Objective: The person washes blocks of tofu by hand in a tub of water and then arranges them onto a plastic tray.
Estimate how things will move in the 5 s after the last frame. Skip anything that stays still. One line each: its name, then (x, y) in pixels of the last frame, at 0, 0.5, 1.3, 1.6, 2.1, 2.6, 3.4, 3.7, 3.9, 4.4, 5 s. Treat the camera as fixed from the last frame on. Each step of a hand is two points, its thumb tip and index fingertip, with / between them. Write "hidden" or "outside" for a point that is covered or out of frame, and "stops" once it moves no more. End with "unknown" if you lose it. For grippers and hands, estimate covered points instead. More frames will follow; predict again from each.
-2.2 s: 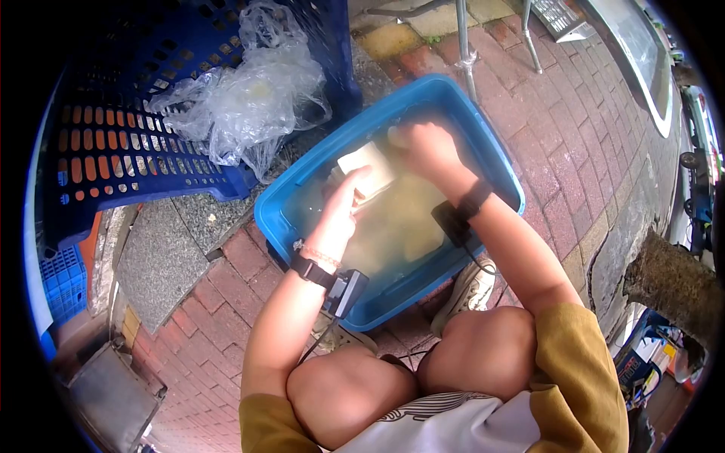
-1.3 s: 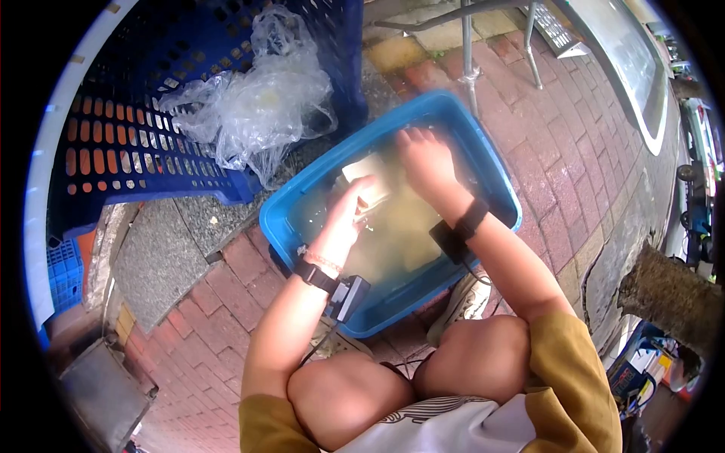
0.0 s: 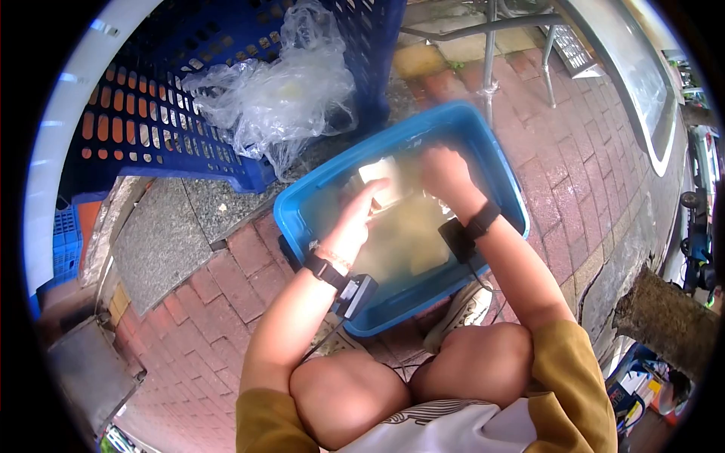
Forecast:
white tofu block: hidden hidden hidden hidden hidden (440, 161) (432, 168) (429, 162) (427, 169) (430, 164) (450, 154)
right hand: (431, 168)/(428, 158) (428, 172)/(430, 153) (443, 163)/(443, 159) (430, 181)/(430, 175) (435, 162)/(433, 163) (432, 162)/(434, 145) (423, 170)/(423, 157) (427, 171)/(424, 145) (424, 183)/(426, 157) (421, 161)/(422, 162) (444, 168)/(446, 153)

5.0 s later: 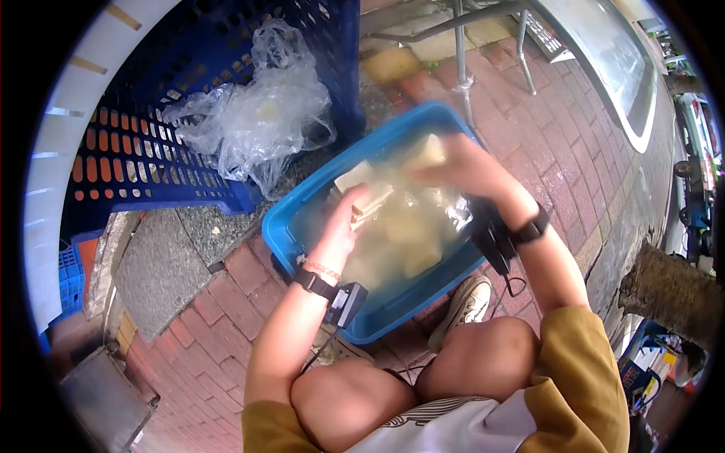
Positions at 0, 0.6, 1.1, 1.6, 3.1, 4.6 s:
stack of white tofu blocks: (362, 190) (390, 191) (371, 224) (375, 192) (419, 183) (364, 238)
white tofu block: (425, 156) (440, 142) (451, 148) (396, 173) (480, 182) (316, 148)
left hand: (364, 185)/(361, 185) (383, 182)/(403, 178) (339, 209)/(402, 182) (384, 173)/(394, 169) (395, 175)/(391, 143) (429, 334)/(290, 146)
right hand: (420, 172)/(421, 155) (431, 150)/(436, 115) (440, 160)/(445, 143) (407, 182)/(395, 154) (490, 135)/(429, 128) (361, 335)/(391, 85)

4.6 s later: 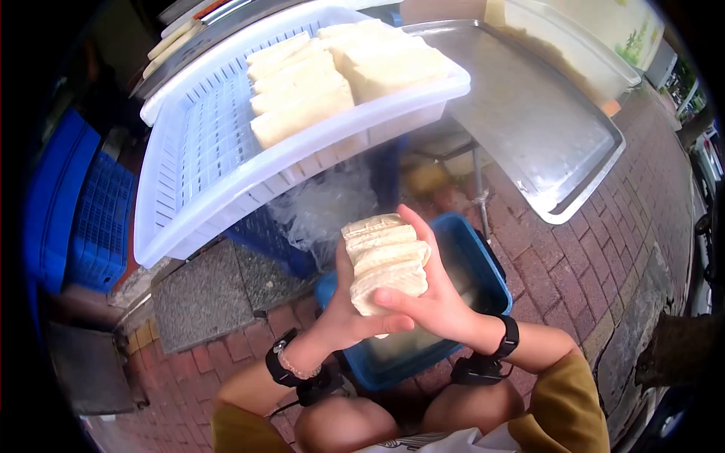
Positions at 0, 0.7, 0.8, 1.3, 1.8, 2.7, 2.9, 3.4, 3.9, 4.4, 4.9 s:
stack of white tofu blocks: (387, 272) (373, 278) (377, 290) (350, 316) (156, 132) (214, 149) (211, 151) (211, 151) hidden hidden hidden
white tofu block: (374, 228) (362, 232) (363, 239) (251, 56) (127, 87) (188, 118) (203, 113) (203, 113) hidden hidden hidden
left hand: (411, 318)/(362, 226) (374, 311)/(361, 234) (387, 332)/(343, 225) (318, 377)/(198, 72) (140, 139)/(137, 73) (154, 155)/(205, 142) (149, 125)/(198, 132) (80, 209)/(125, 158) (384, 311)/(388, 297) (416, 285)/(409, 255) (414, 264)/(410, 256)
right hand: (380, 289)/(404, 207) (374, 330)/(389, 202) (381, 343)/(393, 204) unknown

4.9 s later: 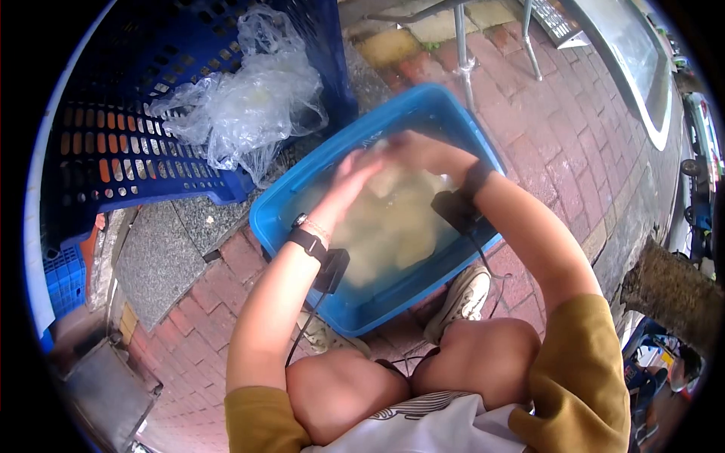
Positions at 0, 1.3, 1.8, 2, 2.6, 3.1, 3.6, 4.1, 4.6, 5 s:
white tofu block: (383, 176) (371, 177) (367, 179) (367, 177) (362, 173) (359, 174) (361, 178) (364, 179) (370, 182) (372, 175)
left hand: (381, 160)/(374, 148) (360, 162)/(362, 166) (355, 153)/(362, 162) (354, 151)/(362, 156) (355, 150)/(366, 155) (353, 159)/(360, 166) (354, 160)/(358, 159) (355, 158)/(350, 155) (358, 161)/(357, 160) (345, 160)/(353, 164)
right hand: (381, 166)/(383, 157) (365, 174)/(367, 171) (369, 156)/(369, 171) (377, 157)/(377, 166) (367, 150)/(346, 167) (376, 146)/(348, 177) (389, 146)/(367, 174) (386, 151)/(362, 171) (389, 156)/(366, 170) (366, 174)/(359, 172)

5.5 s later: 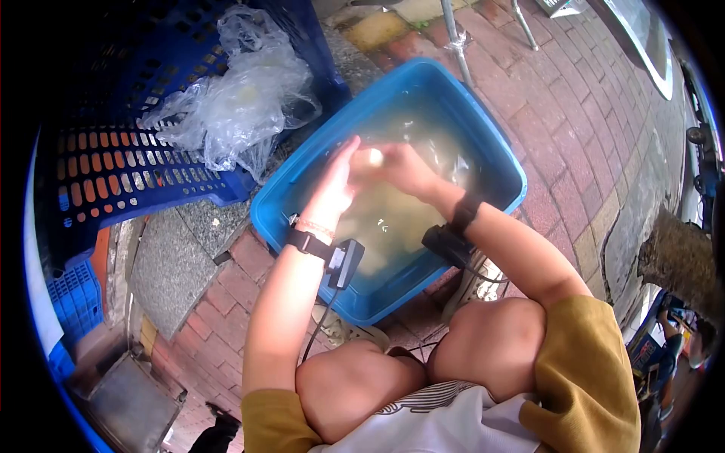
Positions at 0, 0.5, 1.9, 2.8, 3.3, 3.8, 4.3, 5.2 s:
white tofu block: (370, 160) (374, 155) (365, 194) (365, 179) (362, 183) (374, 165) (373, 160) (372, 151)
white tofu block: hidden hidden hidden (408, 176) (391, 141) (383, 136) (384, 144) (378, 135)
left hand: (354, 138)/(362, 142) (363, 140)/(365, 137) (369, 166)/(362, 162) (364, 156)/(353, 139) (366, 146)/(373, 157) (374, 140)/(380, 147) (361, 134)/(372, 145) (366, 140)/(371, 144)
right hand: (367, 170)/(362, 150) (389, 137)/(380, 139) (428, 157)/(414, 139) (396, 177)/(403, 156) (389, 120)/(391, 137) (379, 139)/(383, 136) (376, 138)/(392, 147) (377, 131)/(383, 141)

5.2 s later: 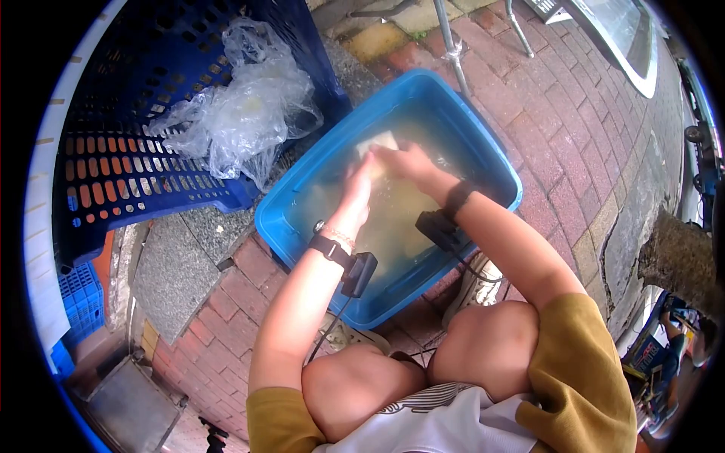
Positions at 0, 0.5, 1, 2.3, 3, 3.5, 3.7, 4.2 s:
white tofu block: (372, 160) (369, 155) (414, 127) (359, 163) hidden hidden hidden hidden
white tofu block: (377, 145) (373, 144) (421, 88) (355, 127) hidden hidden hidden hidden
left hand: (366, 149)/(371, 153) (369, 146)/(361, 146) (448, 152)/(396, 90) (396, 185)/(329, 114) unknown
right hand: (376, 141)/(383, 150) (377, 138)/(389, 140) (454, 87)/(421, 56) (399, 128)/(379, 98) (367, 194)/(356, 176) (378, 202)/(366, 179) (386, 190)/(374, 171) (388, 185)/(376, 168)

